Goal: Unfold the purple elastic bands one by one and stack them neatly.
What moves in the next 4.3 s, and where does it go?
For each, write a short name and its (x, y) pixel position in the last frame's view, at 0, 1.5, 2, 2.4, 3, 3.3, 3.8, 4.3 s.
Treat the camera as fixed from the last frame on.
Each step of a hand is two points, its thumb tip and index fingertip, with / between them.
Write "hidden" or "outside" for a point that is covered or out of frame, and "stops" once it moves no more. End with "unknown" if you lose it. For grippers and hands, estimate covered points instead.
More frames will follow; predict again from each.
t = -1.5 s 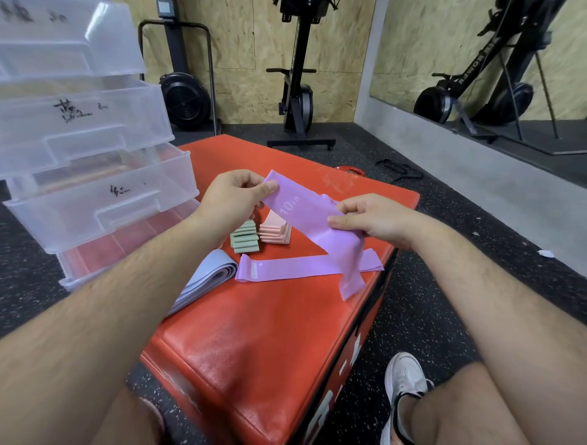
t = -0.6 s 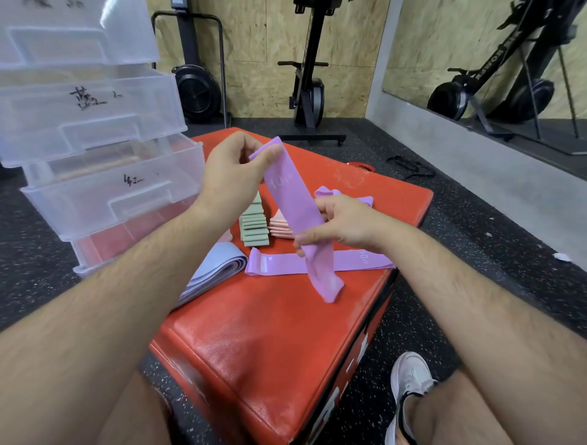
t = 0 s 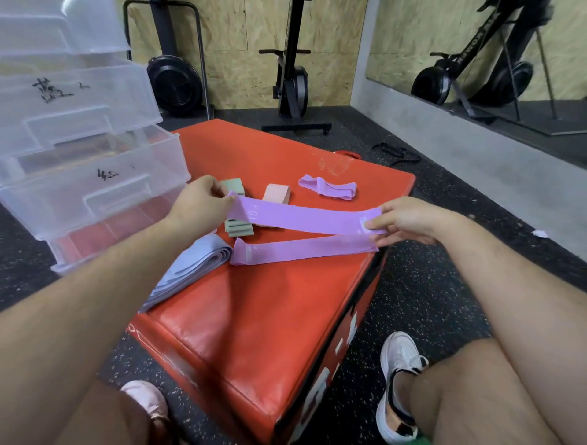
purple elastic band: (305, 218) (318, 245) (309, 239) stops
purple elastic band: (327, 188) (327, 188) (327, 188) (327, 188) (322, 184) (301, 189) (290, 194) (293, 217)
left hand: (234, 192)/(226, 198) (270, 257)/(268, 243) (290, 239)/(284, 230) (327, 211)/(323, 202) (305, 186)/(302, 155) (283, 143)/(290, 157) (285, 176)/(275, 157) (292, 167)/(286, 158)
right hand: (366, 227)/(368, 224) (373, 234)/(368, 224) (359, 215)/(354, 213) (342, 206)/(338, 202) (334, 170)/(326, 157) (330, 167)/(312, 157) (307, 159)/(316, 166) (304, 165)/(303, 168)

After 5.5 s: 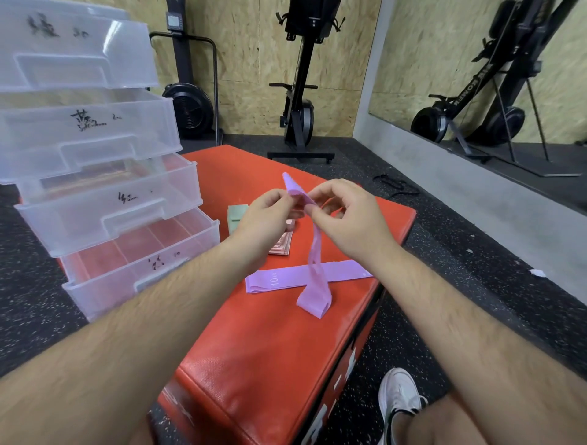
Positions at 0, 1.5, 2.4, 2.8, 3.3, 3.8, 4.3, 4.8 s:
purple elastic band: (316, 250) (298, 249) (290, 250) (295, 250) (304, 259) (298, 259) (308, 241) (317, 268)
left hand: (296, 196)/(306, 203) (284, 190)/(291, 193) (282, 186)/(288, 188) (288, 189)/(292, 189) (301, 199)/(301, 203) (292, 194)/(289, 199) (232, 204)/(230, 211) (249, 263)/(258, 268)
right hand: (311, 209)/(310, 202) (317, 204)/(318, 188) (308, 209)/(316, 194) (311, 204)/(310, 194) (310, 206)/(309, 207) (288, 246)/(288, 230) (363, 261)/(362, 256) (370, 259)/(378, 245)

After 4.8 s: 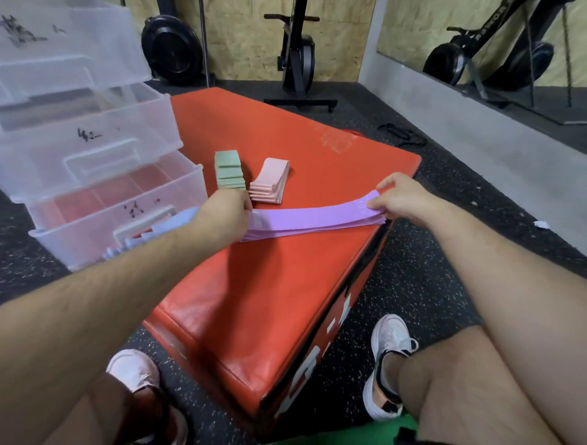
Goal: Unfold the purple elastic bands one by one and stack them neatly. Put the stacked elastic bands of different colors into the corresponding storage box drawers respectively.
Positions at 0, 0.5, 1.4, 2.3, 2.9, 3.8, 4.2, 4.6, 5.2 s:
stack of purple elastic bands: (312, 228) (314, 222) (326, 216) (260, 229) (295, 221) (291, 230) stops
stack of green elastic bands: (229, 171) (229, 171) (229, 171) (229, 171) (229, 171) (165, 96) (135, 98) (117, 90) (156, 111)
left hand: (237, 211)/(247, 216) (245, 218)/(249, 214) (284, 235)/(288, 231) (245, 239)/(240, 233) (281, 239)/(281, 217) (237, 201)/(236, 183) (232, 196)/(236, 185) (228, 191)/(230, 174) (226, 197)/(229, 194)
right hand: (369, 206)/(377, 191) (371, 216)/(380, 214) (349, 196)/(354, 194) (278, 227)/(267, 232) (312, 237)/(296, 213) (238, 160)/(229, 155) (239, 167)/(237, 172) (247, 189)/(246, 187) (225, 179)/(229, 173)

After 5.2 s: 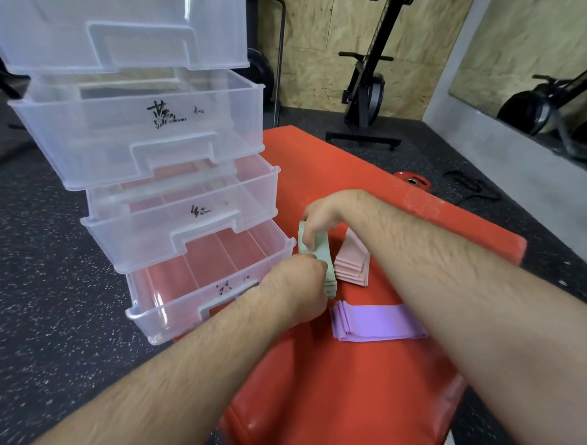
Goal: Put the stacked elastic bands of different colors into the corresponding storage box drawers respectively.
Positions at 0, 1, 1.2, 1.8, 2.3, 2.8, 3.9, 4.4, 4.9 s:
stack of green elastic bands: (318, 257) (356, 163) (275, 97) outside outside outside (127, 31) (124, 33) (121, 35)
left hand: (316, 281)/(317, 273) (349, 222)/(338, 167) (243, 137)/(230, 74) outside outside outside outside outside (285, 288)/(287, 267)
right hand: (310, 249)/(310, 238) (392, 151)/(399, 115) (320, 85)/(322, 33) outside outside outside (133, 1)/outside outside (307, 268)/(294, 270)

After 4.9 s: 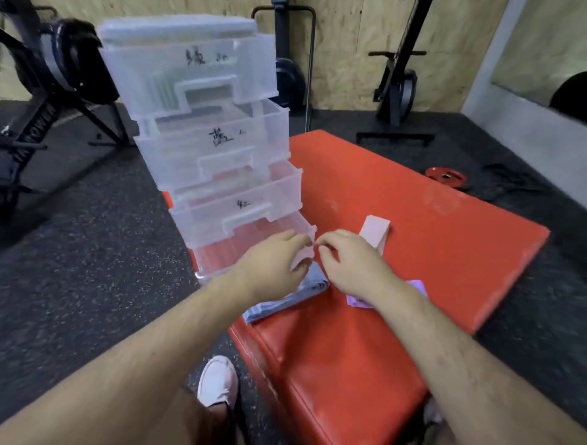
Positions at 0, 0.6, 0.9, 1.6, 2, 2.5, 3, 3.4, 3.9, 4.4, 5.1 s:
stack of blue elastic bands: (289, 294) (281, 300) (289, 287) (201, 77) (210, 104) (215, 123) (223, 158) stops
stack of pink elastic bands: (373, 234) (373, 234) (373, 234) (373, 234) (373, 234) (373, 234) (373, 234) (373, 234) (377, 235) (380, 244) (338, 208)
left hand: (307, 260)/(309, 246) (278, 290)/(278, 277) (294, 305)/(292, 277) (178, 94)/(163, 64) (188, 113)/(175, 89) (184, 123)/(188, 109) (203, 131)/(208, 125) (300, 197)/(303, 180) (371, 240)/(362, 238) (367, 251)/(363, 236) (331, 225)/(328, 217)
right hand: (323, 246)/(314, 248) (298, 290)/(309, 286) (305, 280)/(306, 265) (242, 82)/(225, 56) (244, 111)/(228, 87) (245, 117)/(227, 104) (244, 112)/(237, 112) (319, 189)/(312, 182) (379, 242)/(380, 245) (378, 245)/(379, 244) (358, 211)/(340, 204)

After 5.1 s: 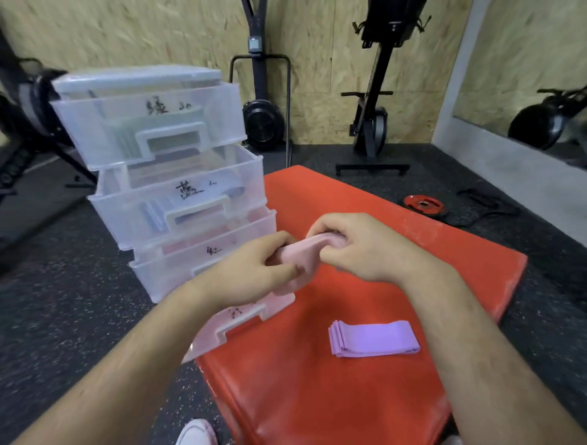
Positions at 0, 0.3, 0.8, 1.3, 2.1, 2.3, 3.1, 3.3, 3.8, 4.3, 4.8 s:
stack of purple elastic bands: (374, 339) (374, 339) (374, 339) (374, 339) (374, 339) (374, 339) (374, 339) (374, 339) (377, 333) (317, 301) (214, 311)
stack of pink elastic bands: (305, 254) (236, 214) (183, 214) (189, 236) (203, 265) stops
clear plastic drawer labeled red: (204, 254) (204, 254) (204, 254) (234, 277) (230, 266) (233, 260) (207, 266) stops
left hand: (301, 270)/(299, 262) (234, 236)/(234, 222) (185, 230)/(185, 214) (189, 246)/(194, 228) (206, 265)/(208, 257) (209, 264)/(215, 252) (276, 290)/(280, 264) (331, 322)/(331, 298) (366, 349)/(362, 307) (303, 309)/(297, 295) (205, 331)/(193, 316)
right hand: (329, 253)/(310, 247) (269, 217)/(259, 209) (227, 217)/(213, 199) (226, 234)/(222, 222) (250, 262)/(246, 256) (263, 277)/(253, 255) (294, 284)/(284, 263) (349, 317)/(338, 299) (404, 339)/(394, 327) (347, 293)/(347, 271) (238, 310)/(239, 295)

